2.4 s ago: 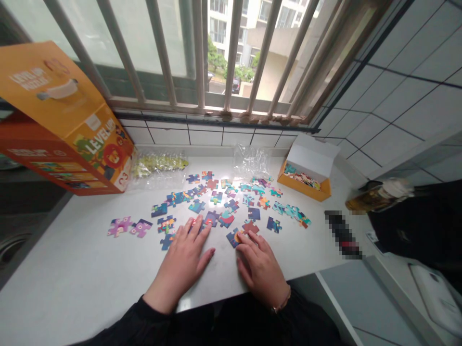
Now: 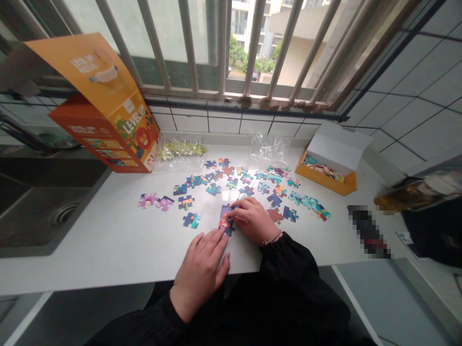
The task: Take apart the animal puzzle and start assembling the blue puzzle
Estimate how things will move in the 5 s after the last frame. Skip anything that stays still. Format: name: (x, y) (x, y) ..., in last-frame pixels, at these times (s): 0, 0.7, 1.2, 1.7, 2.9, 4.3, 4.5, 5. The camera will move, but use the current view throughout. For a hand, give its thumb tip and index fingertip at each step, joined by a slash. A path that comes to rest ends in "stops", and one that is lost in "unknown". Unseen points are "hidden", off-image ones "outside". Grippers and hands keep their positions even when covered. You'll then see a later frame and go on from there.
navy puzzle piece with red animal face: (226, 226) (225, 226) (226, 226) (226, 226) (218, 213) (223, 217) stops
navy edge puzzle piece with small red patch: (225, 211) (226, 213) (226, 213) (225, 213) (210, 205) (219, 206) stops
blue, red and teal puzzle piece: hidden hidden hidden hidden (240, 206) (232, 225) (229, 231) (230, 234)
left hand: (225, 254)/(230, 238) (225, 253)/(230, 238) (227, 254)/(230, 238) (230, 257)/(232, 238) (232, 253)/(225, 225) (227, 251)/(223, 228) (226, 250)/(223, 229) (226, 251)/(225, 233)
right hand: (234, 216)/(227, 218) (231, 220)/(229, 220) (232, 219)/(229, 220) (240, 211)/(232, 210) (241, 207)/(247, 207) (234, 222)/(231, 217) (232, 227)/(230, 225) (233, 228)/(233, 227)

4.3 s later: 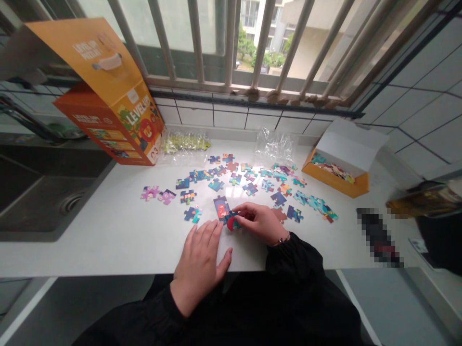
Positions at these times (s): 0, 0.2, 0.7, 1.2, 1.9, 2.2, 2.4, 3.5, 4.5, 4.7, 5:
blue, red and teal puzzle piece: (232, 222) (229, 228) (230, 231) (231, 232) (229, 235) (228, 237) stops
blue patterned puzzle piece: (250, 189) (250, 189) (250, 189) (250, 189) (250, 189) (250, 189) (250, 189) (243, 199) stops
left hand: (226, 248)/(224, 225) (226, 248)/(224, 226) (226, 248)/(226, 230) (226, 249)/(227, 230) (229, 251)/(230, 233) (227, 250)/(230, 235) stops
right hand: (235, 219)/(232, 214) (233, 225)/(231, 222) (234, 225)/(234, 224) (236, 226)/(235, 226) (236, 215)/(236, 218) (243, 206)/(243, 213) (252, 200)/(251, 203) stops

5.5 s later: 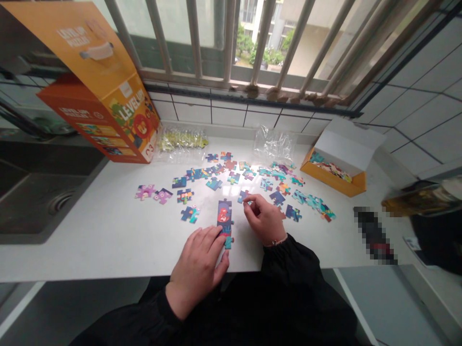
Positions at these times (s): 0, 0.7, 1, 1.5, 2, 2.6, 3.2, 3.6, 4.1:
right hand: (246, 206)/(245, 204) (243, 208)/(241, 207) (243, 208)/(241, 208) (253, 226)/(248, 223) (283, 259)/(276, 253) (293, 233)/(291, 225) (289, 221)/(293, 214) stops

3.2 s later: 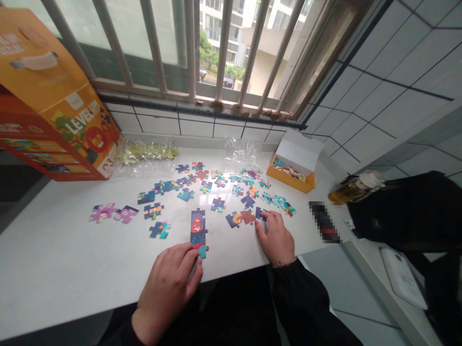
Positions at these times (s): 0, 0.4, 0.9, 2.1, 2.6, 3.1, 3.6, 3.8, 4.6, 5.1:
navy puzzle piece with red animal face: (198, 228) (198, 228) (198, 229) (197, 233) (196, 235) (197, 235) (197, 234) (198, 234) (198, 234) (198, 238)
navy edge puzzle piece with small red patch: (198, 215) (198, 216) (198, 216) (197, 221) (197, 222) (197, 221) (197, 222) (197, 221) (198, 221) (198, 225)
blue, red and teal puzzle piece: (200, 248) (201, 249) (202, 251) (202, 257) (202, 258) (202, 257) (202, 258) (203, 257) (203, 257) (204, 262)
navy puzzle piece with green leaves: (261, 214) (260, 216) (260, 216) (259, 218) (265, 222) stops
right hand: (260, 222)/(263, 215) (261, 223)/(262, 218) (262, 224)/(262, 218) (264, 225)/(262, 220) (262, 224)/(263, 223) (263, 225)/(264, 227) (265, 229)/(264, 229) (288, 230)/(285, 223) (270, 230)/(265, 219) (270, 230)/(261, 224)

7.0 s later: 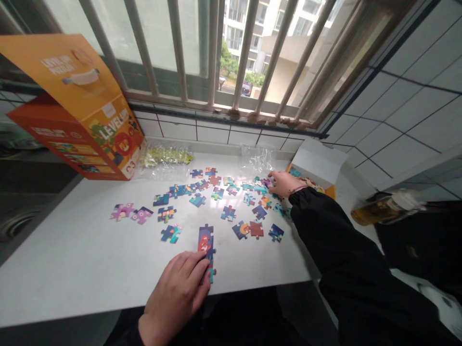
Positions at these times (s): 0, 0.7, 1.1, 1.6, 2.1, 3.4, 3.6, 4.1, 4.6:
blue patterned puzzle piece: (228, 213) (218, 217) stops
pale teal and white puzzle piece: hidden hidden hidden (261, 190) (233, 206) stops
teal, white and purple puzzle piece: hidden hidden hidden hidden hidden (268, 200) (270, 202) (223, 233) (245, 229)
right hand: (270, 188)/(269, 177) (228, 214)/(216, 213) (238, 214)/(226, 214) (255, 191)/(254, 189) (237, 210)/(235, 201) (271, 205)/(271, 198) (273, 205)/(272, 199) (232, 236)/(228, 235) (255, 236)/(249, 230)

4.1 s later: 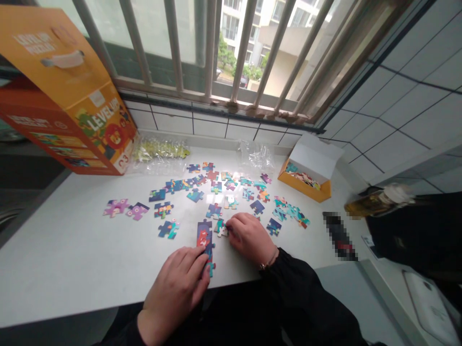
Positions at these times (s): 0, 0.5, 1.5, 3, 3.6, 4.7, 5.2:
teal, white and purple puzzle piece: (222, 228) (243, 224) (246, 222) stops
left hand: (204, 267)/(210, 260) (204, 268)/(210, 259) (205, 268)/(209, 263) (204, 270)/(208, 266) (206, 269)/(209, 264) (254, 332)/(251, 324) outside
right hand: (231, 231)/(227, 230) (253, 230)/(247, 225) (261, 234)/(250, 221) (257, 233)/(252, 224) (312, 224)/(306, 234) outside (211, 336)/outside

